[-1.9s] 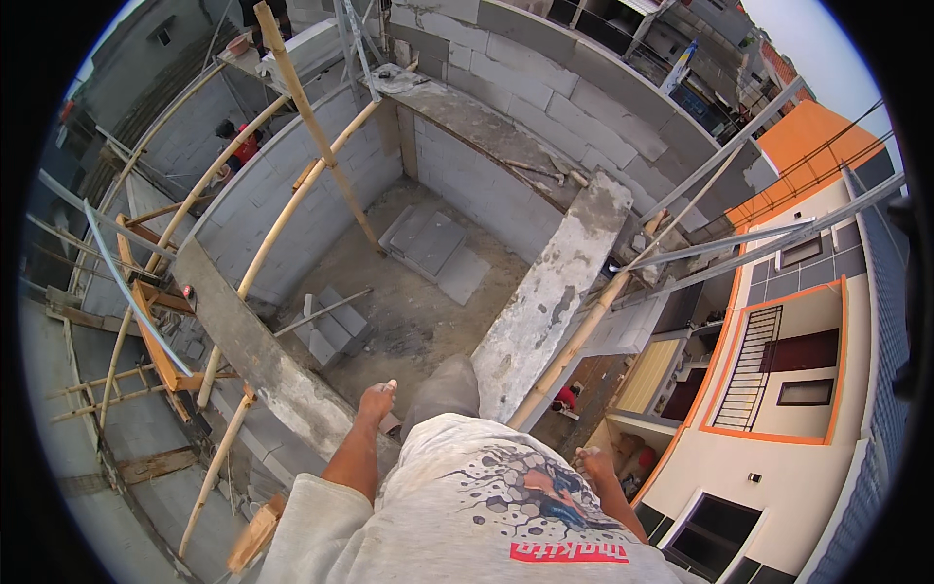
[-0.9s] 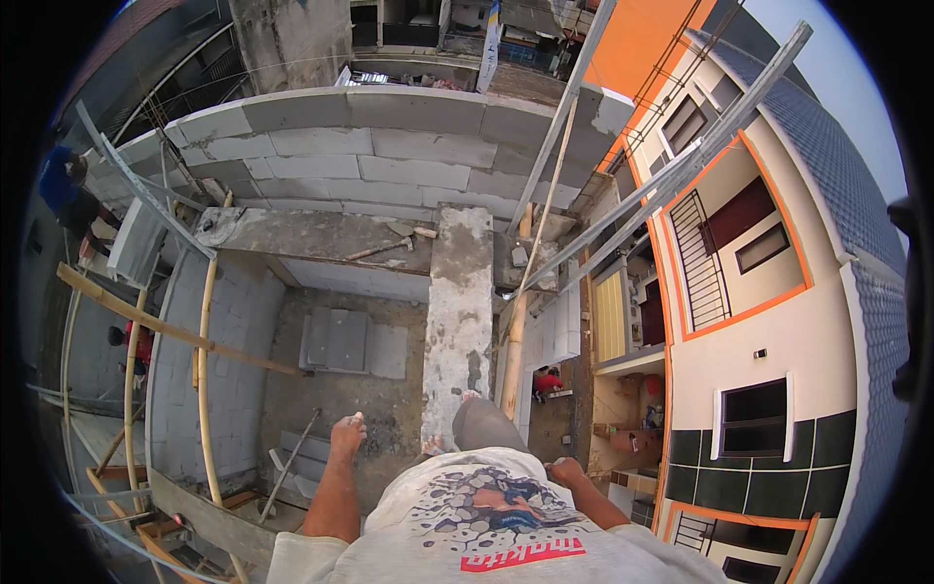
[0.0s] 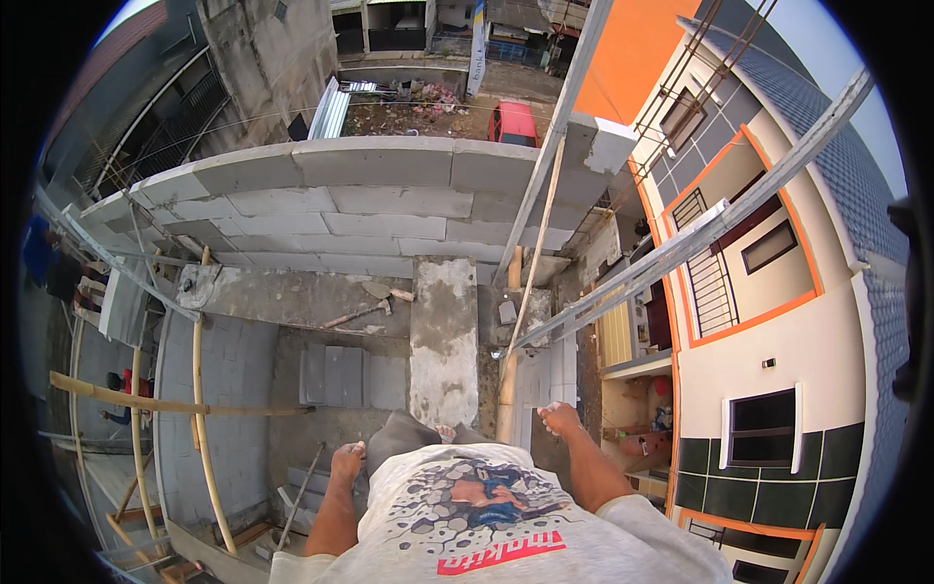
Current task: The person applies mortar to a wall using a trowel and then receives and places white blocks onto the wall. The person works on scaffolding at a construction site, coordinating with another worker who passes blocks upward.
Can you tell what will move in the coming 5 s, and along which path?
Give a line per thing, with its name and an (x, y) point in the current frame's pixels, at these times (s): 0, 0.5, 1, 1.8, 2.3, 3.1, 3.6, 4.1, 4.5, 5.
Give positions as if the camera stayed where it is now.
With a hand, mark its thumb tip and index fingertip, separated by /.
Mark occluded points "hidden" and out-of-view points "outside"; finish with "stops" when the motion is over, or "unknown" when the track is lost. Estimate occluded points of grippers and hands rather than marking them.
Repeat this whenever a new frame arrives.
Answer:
left hand: (360, 443)/(361, 445) (370, 395)/(370, 402) (366, 319)/(367, 328) (354, 323)/(355, 334) (369, 258)/(370, 271) (369, 269)/(372, 284) (383, 311)/(391, 322) (374, 343)/(381, 356) (386, 404)/(396, 412) (389, 411)/(399, 418)
right hand: (539, 410)/(546, 414) (540, 410)/(545, 419) (540, 315)/(545, 325) (504, 239)/(511, 248) (508, 241)/(518, 249) (488, 216)/(496, 223) (469, 195)/(476, 198) (451, 213)/(459, 216) (420, 239)/(428, 238) (412, 246)/(420, 242)

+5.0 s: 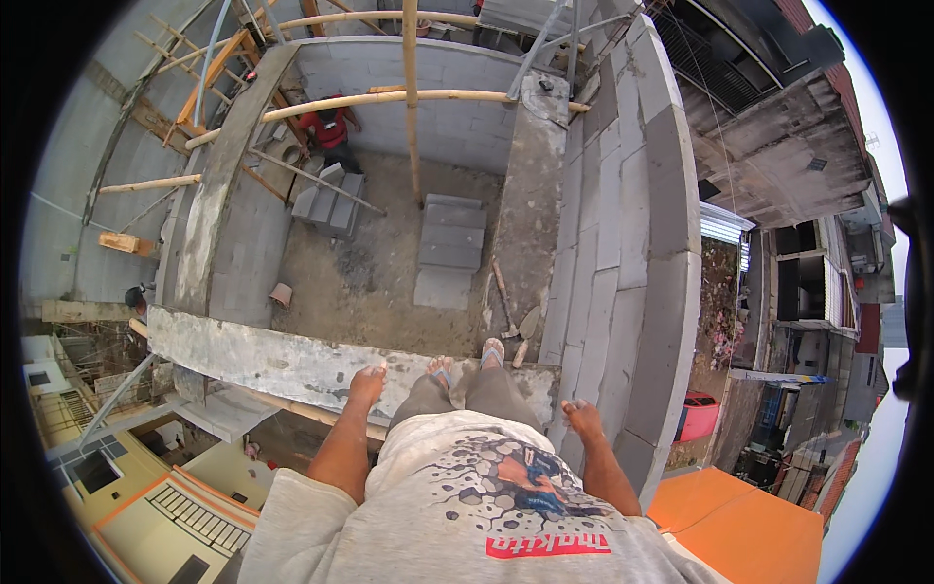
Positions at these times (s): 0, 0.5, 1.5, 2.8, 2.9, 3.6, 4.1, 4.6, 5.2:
mortar bucket with yellow handle: hidden hidden hidden (401, 236) (401, 236) (401, 236) (400, 269) (412, 260) (484, 203)
left hand: (386, 365)/(381, 370) (376, 369)/(376, 377) (410, 359)/(412, 367) (486, 313)/(489, 318) (479, 321)/(481, 326) (475, 309)/(476, 312) (474, 310)/(476, 314) (478, 304)/(481, 308) (499, 305)/(503, 311)
right hand: (563, 404)/(567, 410) (555, 373)/(559, 379) (562, 318)/(567, 322) (505, 250)/(510, 248) (495, 258)/(500, 257) (449, 268)/(451, 255) (413, 274)/(405, 254) (423, 271)/(429, 266) (518, 189)/(526, 190)

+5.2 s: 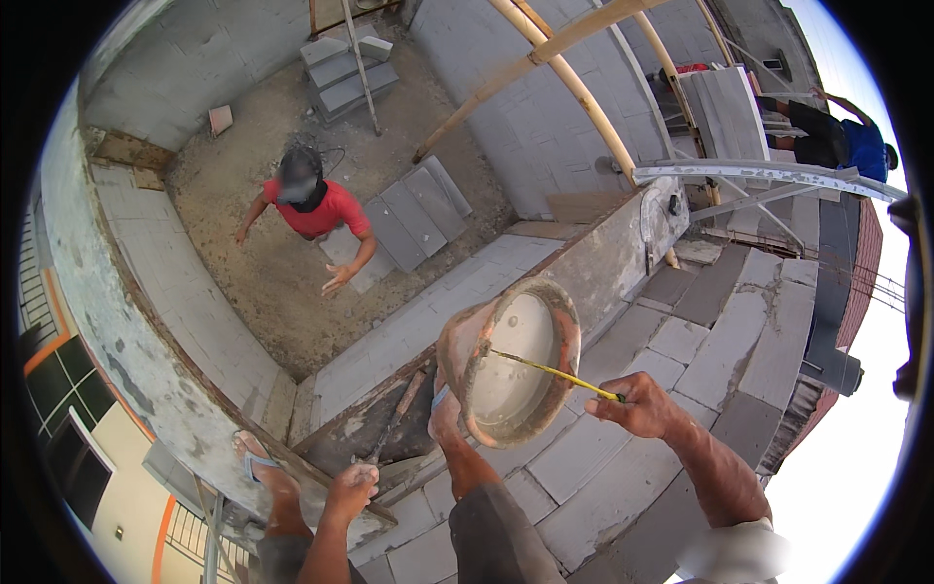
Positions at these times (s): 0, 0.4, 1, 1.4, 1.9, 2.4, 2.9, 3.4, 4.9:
mortar bucket with yellow handle: (508, 362) (613, 314) (613, 302) stops
left hand: (376, 473)/(376, 475) (369, 476)/(367, 473) (383, 461)/(383, 462) (359, 457)/(360, 455) (337, 462)/(342, 456) (333, 460)/(338, 454) (330, 457)/(336, 451) (334, 454)/(340, 451) (357, 327)/(367, 353)
right hand: (587, 405)/(590, 406) (641, 347)/(647, 360) (597, 371)/(616, 350) (427, 435)/(446, 413) (409, 447)/(418, 443) (403, 447)/(414, 444) (406, 442)/(415, 439) (409, 433)/(417, 431) (442, 279)/(473, 307)

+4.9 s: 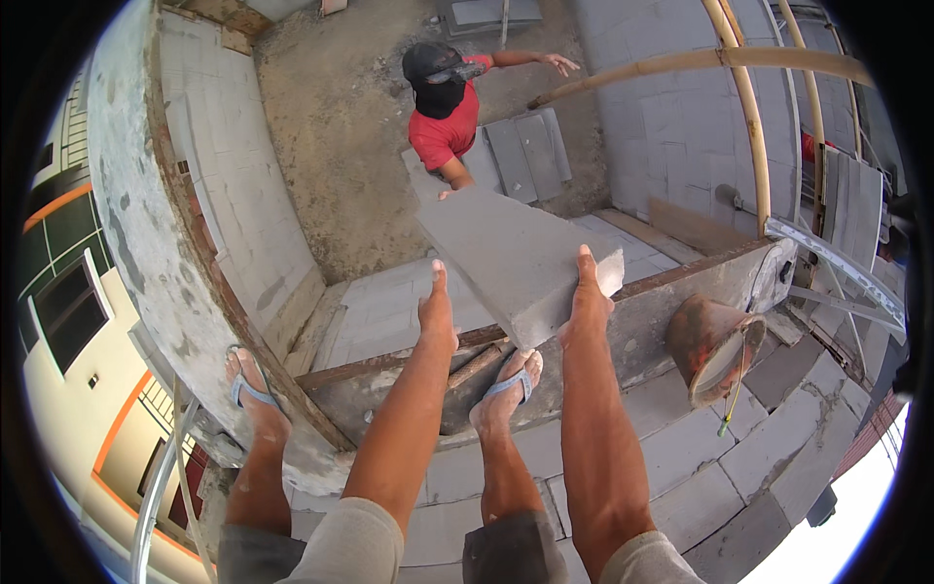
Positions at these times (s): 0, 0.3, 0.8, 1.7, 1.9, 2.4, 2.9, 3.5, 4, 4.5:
light grey concrete block: (518, 260) (544, 286) (438, 386) (243, 270) (243, 275) (194, 265) stops
light grey concrete block: hidden hidden hidden hidden hidden hidden hidden (563, 175) (563, 175) (477, 257)
left hand: (439, 265)/(433, 298) (479, 276)/(487, 285) (332, 510)/(334, 456) (181, 349)/(216, 340) (189, 354)/(212, 346) (231, 334)/(249, 321) (377, 343)/(374, 327) (441, 321)/(402, 307) (363, 295)/(370, 320) (351, 187)/(378, 215)
right hand: (578, 250)/(587, 295) (600, 337)/(597, 334) outside/(600, 556) (209, 233)/(261, 216) (234, 203)/(273, 201) (299, 269)/(356, 256) (528, 370)/(536, 368) (554, 348)/(589, 331) (534, 229)/(587, 241) (576, 200)/(564, 231)

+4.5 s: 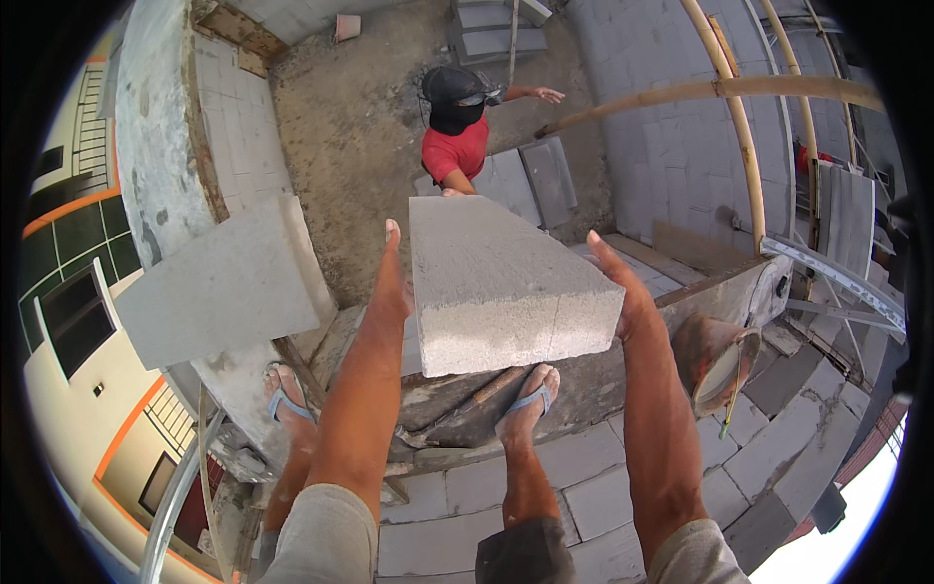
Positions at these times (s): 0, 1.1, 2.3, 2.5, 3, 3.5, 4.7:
light grey concrete block: (504, 285) (263, 407) (196, 313) stops
left hand: (396, 222)/(415, 246) (189, 517)/(198, 442) (163, 377)/(205, 359) (194, 387)/(228, 379) (387, 362)/(388, 363) (476, 343)/(455, 344) (508, 264)/(504, 287)
right hand: (593, 238)/(580, 262) outside/(419, 481) (180, 295)/(195, 238) (221, 351)/(213, 290) (562, 379)/(586, 365) (601, 348)/(617, 338) (681, 309)/(676, 324)

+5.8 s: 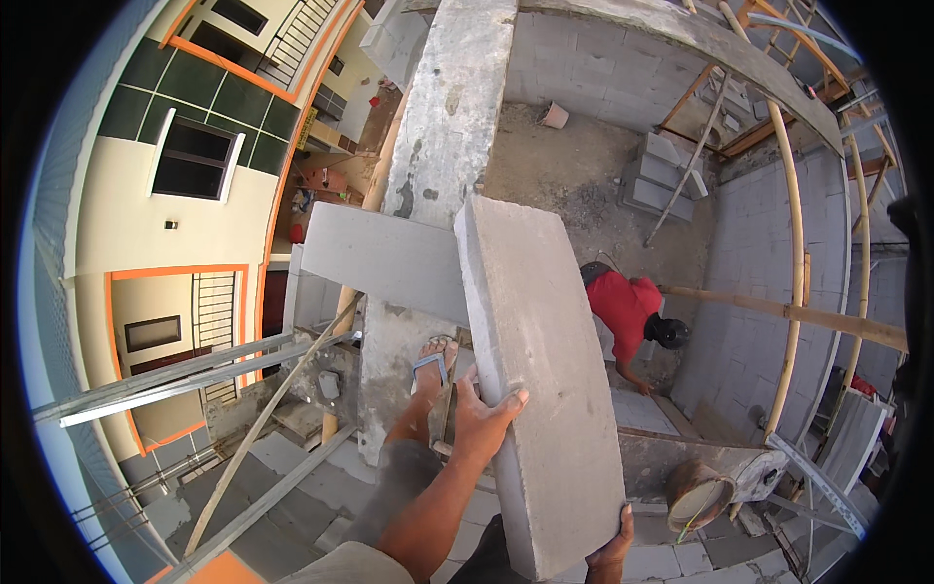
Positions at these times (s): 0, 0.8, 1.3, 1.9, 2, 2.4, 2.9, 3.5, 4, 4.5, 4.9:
light grey concrete block: (540, 387) (396, 264) (403, 259) stops
light grey concrete block: hidden hidden hidden hidden hidden hidden (673, 360) (673, 360) (673, 360) (620, 412) (582, 439)
left hand: (520, 393)/(478, 371) (356, 293)/(368, 295) (361, 304)/(373, 314) (543, 408)/(529, 394) (555, 409)/(541, 396) (567, 418)/(553, 407) (575, 422)/(553, 408) (569, 367)/(545, 382) (588, 337)/(566, 352) (609, 359)/(591, 361) (594, 419)/(553, 389)
right hand: (631, 508)/(608, 490) (535, 242)/(517, 256) (497, 276)/(525, 266) (602, 449)/(603, 450) (610, 452)/(610, 453) (634, 448)/(634, 450) (652, 444)/(660, 446) (687, 396)/(696, 409) (697, 392)/(677, 406) (666, 460)/(648, 456) (610, 541)/(598, 526)

